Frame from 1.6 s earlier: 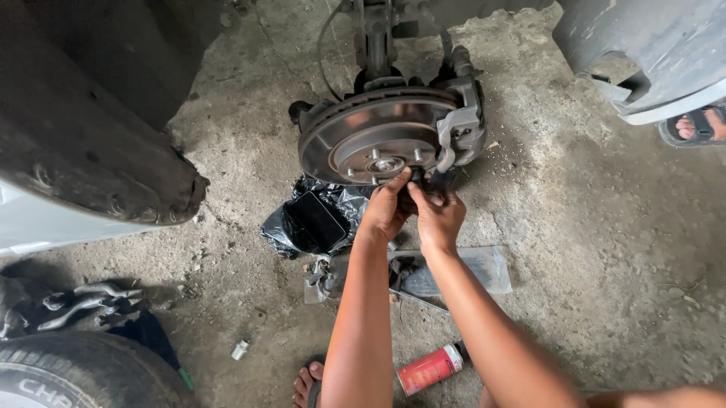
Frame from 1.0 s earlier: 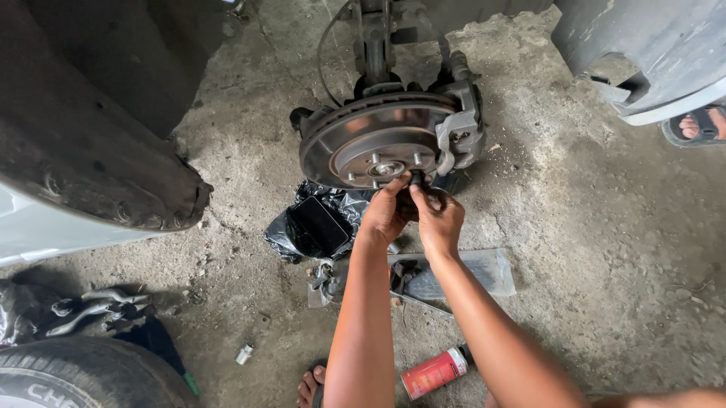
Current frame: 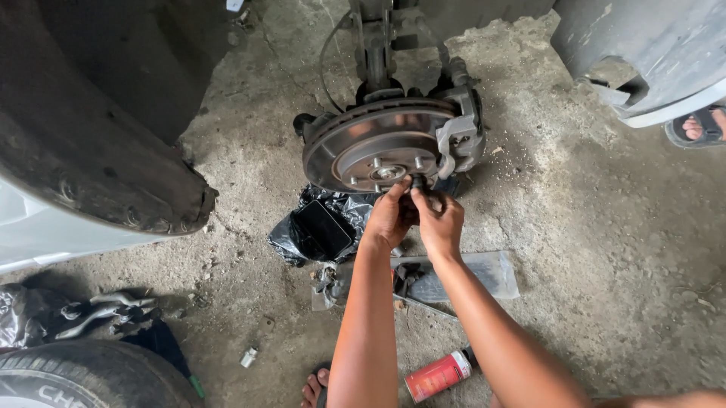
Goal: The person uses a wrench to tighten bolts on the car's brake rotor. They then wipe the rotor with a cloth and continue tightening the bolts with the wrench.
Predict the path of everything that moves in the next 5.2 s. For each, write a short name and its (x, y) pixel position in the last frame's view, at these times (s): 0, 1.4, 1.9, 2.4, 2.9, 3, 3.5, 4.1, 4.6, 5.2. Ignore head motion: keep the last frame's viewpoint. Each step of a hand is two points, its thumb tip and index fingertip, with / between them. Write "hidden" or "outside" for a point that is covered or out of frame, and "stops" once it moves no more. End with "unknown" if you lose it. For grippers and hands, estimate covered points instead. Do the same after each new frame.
small black socket tool: (417, 188) (426, 190) (419, 188) (418, 190) (423, 256) (422, 277) (406, 278) (416, 290) stops
silver offset ring wrench: hidden hidden hidden hidden hidden hidden (450, 291) (462, 223) (510, 189) (482, 192)
left hand: (414, 174)/(417, 191) (422, 175)/(424, 192) (415, 173)/(421, 187) (416, 176)/(420, 191) (416, 230)/(412, 238) (420, 265)/(415, 281) (415, 292)/(404, 288) (412, 188)/(421, 197) (417, 161)/(421, 172) (421, 155)/(421, 169)
right hand: (416, 193)/(422, 196) (416, 201)/(419, 207) (408, 204)/(410, 211) (406, 203)/(408, 211) (420, 240)/(421, 249) (426, 270)/(426, 283) (447, 296)/(455, 290) (446, 212)/(441, 217) (466, 192)/(455, 177) (453, 194)/(442, 192)

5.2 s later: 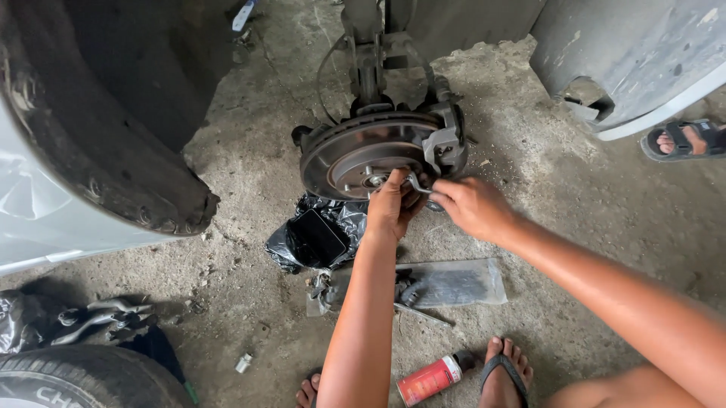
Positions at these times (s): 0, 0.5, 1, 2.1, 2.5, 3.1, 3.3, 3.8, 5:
silver offset ring wrench: (465, 197) (488, 182) (488, 183) (471, 191) (485, 179) (472, 195) (471, 194) (468, 194) (488, 177)
right hand: (439, 199)/(430, 197) (442, 188)/(434, 183) (443, 188)/(431, 183) (437, 190)/(433, 188) (440, 182)/(434, 179) (436, 193)/(428, 191) (439, 192)/(432, 190) (437, 190)/(433, 192) (440, 183)/(437, 182)

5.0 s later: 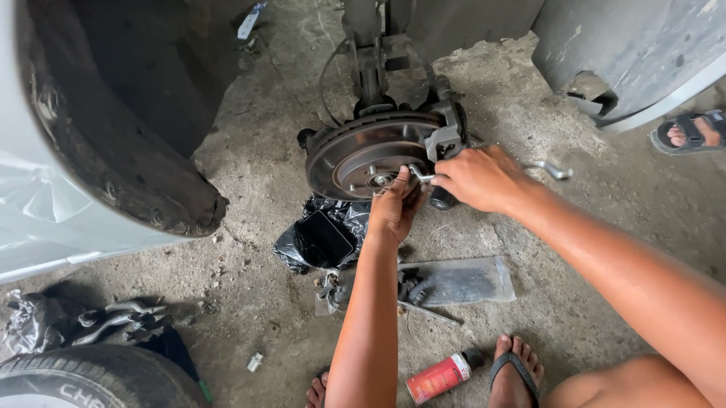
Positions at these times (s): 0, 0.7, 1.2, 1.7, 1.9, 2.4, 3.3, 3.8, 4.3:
silver offset ring wrench: (490, 173) (488, 181) (481, 182) (485, 185) (466, 198) (466, 191) (501, 189) (488, 173) (491, 170)
right hand: (443, 180)/(440, 179) (442, 186)/(438, 187) (444, 184)/(435, 182) (443, 188)/(436, 191) (440, 199)/(435, 202) (442, 196)/(433, 198) (452, 193)/(464, 205) (440, 183)/(458, 194) (436, 176)/(455, 193)

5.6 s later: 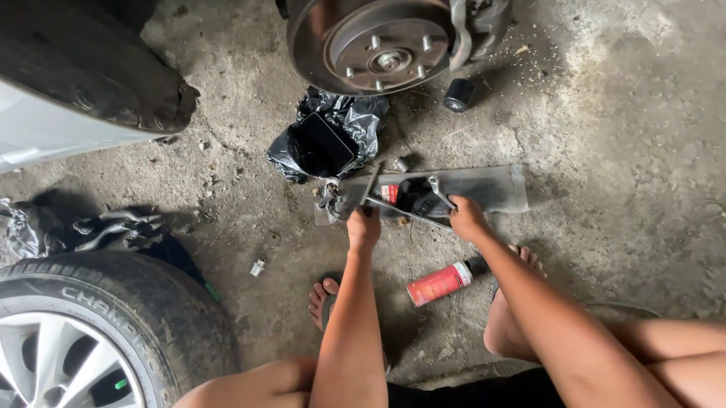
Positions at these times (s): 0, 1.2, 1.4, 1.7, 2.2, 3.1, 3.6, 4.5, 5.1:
long T-handle socket wrench: (413, 216) (442, 168) (516, 108) (527, 41) outside (405, 13) (480, 82) (496, 72) (469, 113)
left hand: (376, 207)/(370, 214) (380, 143)/(384, 156) (389, 97)/(405, 96) (403, 85)/(398, 79) (376, 58)/(391, 61) (375, 56)/(383, 62) (378, 56)/(384, 64) stops
right hand: (452, 210)/(447, 202) (419, 173)/(413, 166) (457, 137)/(458, 122) (454, 113)/(470, 94) (432, 86)/(454, 62) (414, 91)/(431, 83) (416, 110)/(412, 102) (411, 111)/(415, 109) (407, 120)/(407, 120)

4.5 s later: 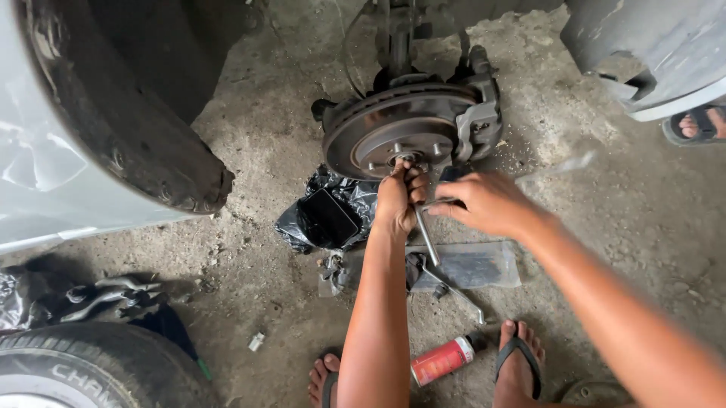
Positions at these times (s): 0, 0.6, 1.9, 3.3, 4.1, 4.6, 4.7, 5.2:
long T-handle socket wrench: (505, 185) (483, 214) (450, 166) (483, 218) (458, 232) (498, 205) (525, 148) (514, 164)
left hand: (400, 158)/(408, 165) (400, 158)/(409, 166) (397, 163)/(408, 172) (400, 158)/(410, 166) (397, 160)/(412, 168) (399, 164)/(410, 166) (412, 163)/(424, 164) (405, 167)/(412, 169)
right hand: (432, 207)/(432, 203) (427, 213)/(427, 212) (418, 211)/(428, 221) (444, 226)/(450, 232) (432, 227)/(423, 227) (445, 219)/(458, 224) (449, 199)/(466, 199) (443, 205)/(460, 211)

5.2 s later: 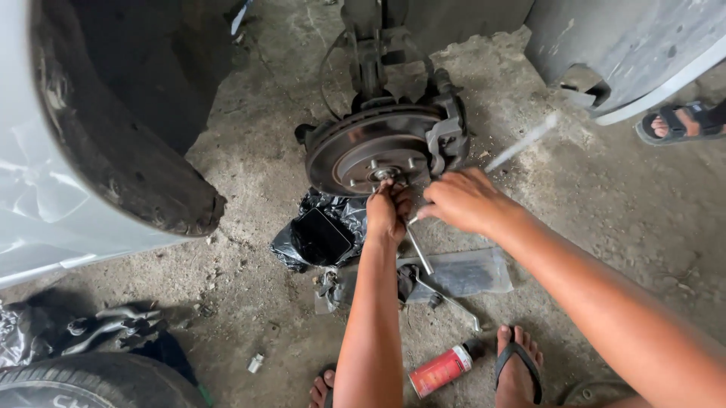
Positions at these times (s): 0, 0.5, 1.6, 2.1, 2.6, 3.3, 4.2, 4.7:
long T-handle socket wrench: (484, 171) (447, 171) (377, 187) (458, 165) (471, 207) (474, 209) (423, 168) (466, 211)
right hand: (421, 213)/(438, 217) (416, 203)/(423, 215) (386, 208)/(390, 193) (411, 207)/(419, 214) (421, 224)/(426, 232) (425, 222)/(431, 225) (406, 214)/(413, 211) (426, 221)/(430, 224)

